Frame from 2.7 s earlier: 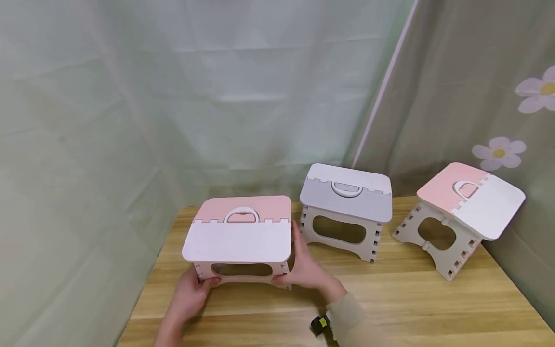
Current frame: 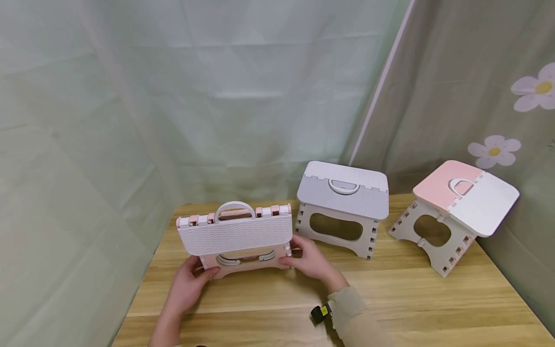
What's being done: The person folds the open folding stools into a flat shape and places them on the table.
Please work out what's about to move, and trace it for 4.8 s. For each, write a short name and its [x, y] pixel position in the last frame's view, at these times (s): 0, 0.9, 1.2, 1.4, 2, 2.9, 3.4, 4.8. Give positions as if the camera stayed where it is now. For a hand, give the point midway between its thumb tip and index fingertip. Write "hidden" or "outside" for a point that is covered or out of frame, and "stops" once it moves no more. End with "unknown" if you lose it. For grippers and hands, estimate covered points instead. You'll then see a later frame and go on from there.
pink and white folding stool: [238, 242] [238, 242] [237, 239] [235, 234] [230, 236] [209, 248] [199, 249] [198, 251]
left hand: [205, 260] [205, 260] [204, 259] [198, 256] [183, 255] [159, 259] [152, 266] [211, 228]
right hand: [270, 252] [270, 254] [269, 253] [265, 255] [251, 263] [228, 268] [225, 269] [307, 254]

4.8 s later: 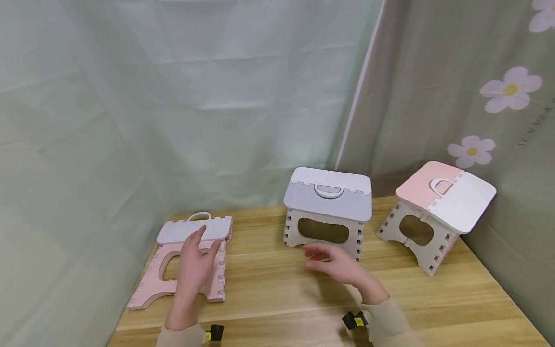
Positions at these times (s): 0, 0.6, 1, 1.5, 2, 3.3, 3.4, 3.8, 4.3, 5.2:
grey and white folding stool: [327, 211] [327, 211] [327, 211] [327, 211] [326, 212] [319, 227] [318, 228] [314, 229] stops
left hand: [201, 235] [250, 231] [266, 231] [276, 235] [279, 237] [274, 258] [273, 258] [268, 260] [267, 258] [270, 250]
right hand: [295, 257] [350, 254] [358, 243] [347, 250] [346, 253] [341, 255] [340, 257] [337, 259] [335, 254] [332, 256]

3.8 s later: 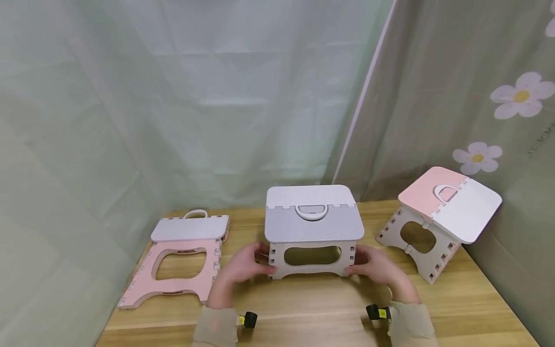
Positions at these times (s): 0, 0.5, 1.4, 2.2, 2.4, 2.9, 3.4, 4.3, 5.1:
left hand: [264, 263] [263, 260] [266, 252] [267, 271] [267, 271] [266, 272] stops

